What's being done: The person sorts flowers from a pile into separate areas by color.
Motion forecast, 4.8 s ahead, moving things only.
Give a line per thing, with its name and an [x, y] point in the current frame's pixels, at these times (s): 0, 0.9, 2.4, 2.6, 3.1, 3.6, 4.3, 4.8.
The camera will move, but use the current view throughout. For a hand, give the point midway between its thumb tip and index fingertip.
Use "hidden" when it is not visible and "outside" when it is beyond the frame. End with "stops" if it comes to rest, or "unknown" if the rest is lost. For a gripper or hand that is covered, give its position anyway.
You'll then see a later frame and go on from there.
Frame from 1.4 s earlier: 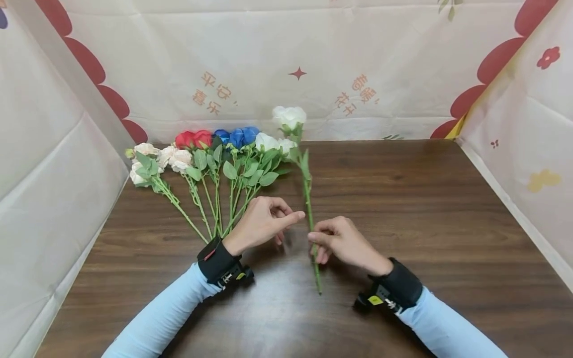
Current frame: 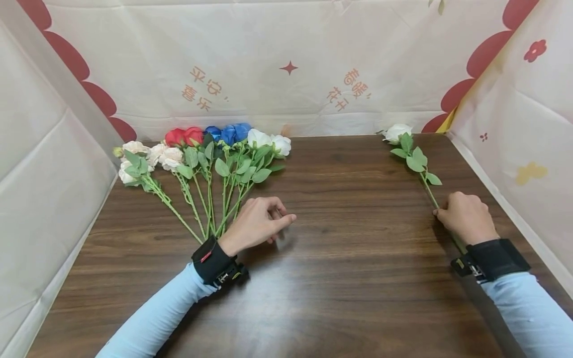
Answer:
white rose: [247, 187] [247, 187] [243, 190] [244, 187] [259, 179] [281, 176] [286, 176] [369, 179]
left hand: [300, 220] [294, 212] [238, 206] [242, 205] [265, 203] [291, 208] [294, 205] [294, 204]
right hand: [452, 213] [345, 197] [322, 199] [323, 199] [308, 208] [281, 232] [293, 230] [379, 220]

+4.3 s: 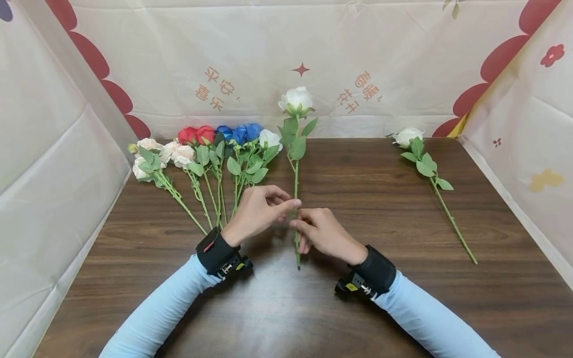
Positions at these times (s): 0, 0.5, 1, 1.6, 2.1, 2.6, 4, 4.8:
white rose: [296, 174] [379, 181] [400, 182] stops
white rose: [250, 182] [250, 182] [250, 182] [250, 182] [250, 182] [250, 182] [268, 173] [288, 169]
left hand: [304, 204] [303, 203] [303, 203] [302, 203] [296, 200] [280, 194] [273, 195] [297, 200]
right hand: [302, 229] [389, 222] [418, 219] [422, 222] [363, 201] [321, 207] [319, 209] [289, 232]

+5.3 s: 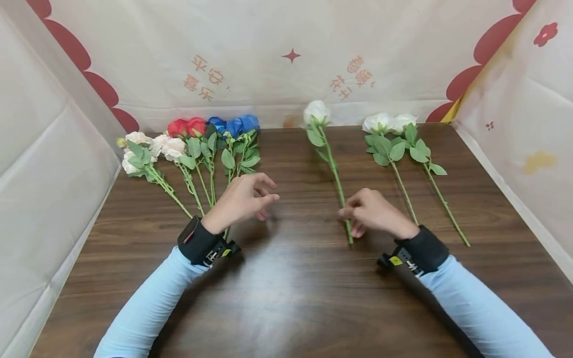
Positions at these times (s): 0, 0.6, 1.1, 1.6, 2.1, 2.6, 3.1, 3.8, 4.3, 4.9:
white rose: [334, 169] [371, 166] stops
blue rose: [230, 171] [230, 171] [230, 171] [230, 171] [230, 171] [229, 168] [229, 163] [271, 169] [282, 169] [340, 170]
left hand: [287, 194] [285, 195] [284, 193] [273, 184] [238, 193] [236, 193] [240, 185] [287, 187] [286, 175] [283, 176]
right hand: [350, 218] [391, 207] [390, 204] [332, 178] [320, 184] [318, 188] [318, 189] [281, 219] [297, 213] [357, 201]

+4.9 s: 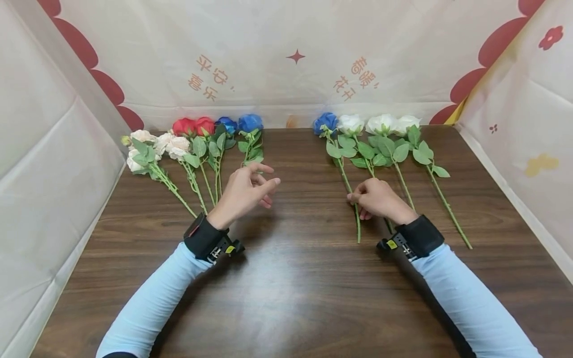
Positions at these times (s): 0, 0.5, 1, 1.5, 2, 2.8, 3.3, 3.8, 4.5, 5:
blue rose: [245, 162] [245, 162] [245, 162] [245, 162] [242, 171] [242, 160] [258, 158] [279, 158] [310, 169] [320, 170]
left hand: [286, 176] [286, 178] [282, 176] [253, 183] [242, 197] [249, 177] [269, 180] [293, 188] [286, 177] [286, 179]
right hand: [359, 202] [366, 201] [341, 177] [321, 183] [321, 184] [320, 187] [305, 197] [287, 218] [326, 210] [337, 200]

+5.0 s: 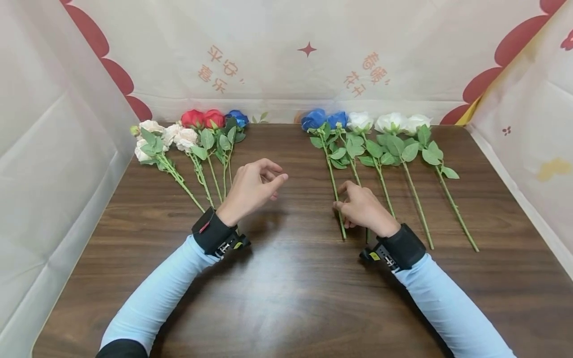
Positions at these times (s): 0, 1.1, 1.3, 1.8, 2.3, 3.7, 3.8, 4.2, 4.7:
dark blue thin-stemmed rose: [229, 166] [229, 166] [229, 166] [229, 166] [233, 164] [281, 149] [282, 148] [301, 154] [315, 163]
left hand: [293, 174] [263, 158] [246, 172] [239, 183] [240, 179] [294, 177] [294, 174] [280, 158] [281, 163]
right hand: [344, 198] [319, 181] [319, 183] [316, 187] [316, 188] [289, 214] [290, 212] [314, 199] [333, 200]

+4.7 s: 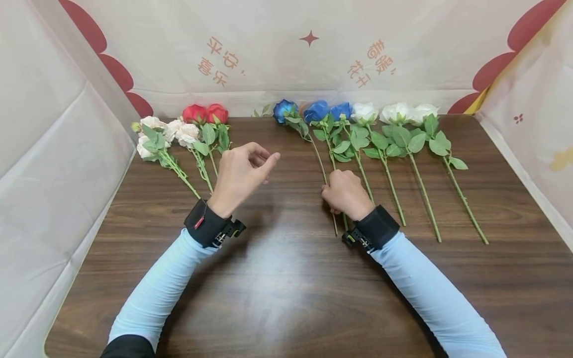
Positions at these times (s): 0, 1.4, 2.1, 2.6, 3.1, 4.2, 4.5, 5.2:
red rose: [224, 144] [224, 144] [231, 158] [231, 157] [236, 144] [292, 156] [287, 155] [284, 161]
left hand: [283, 157] [254, 156] [236, 179] [238, 176] [243, 169] [297, 180] [293, 172] [274, 154]
right hand: [337, 194] [326, 183] [318, 187] [318, 187] [319, 187] [296, 207] [301, 205] [308, 188]

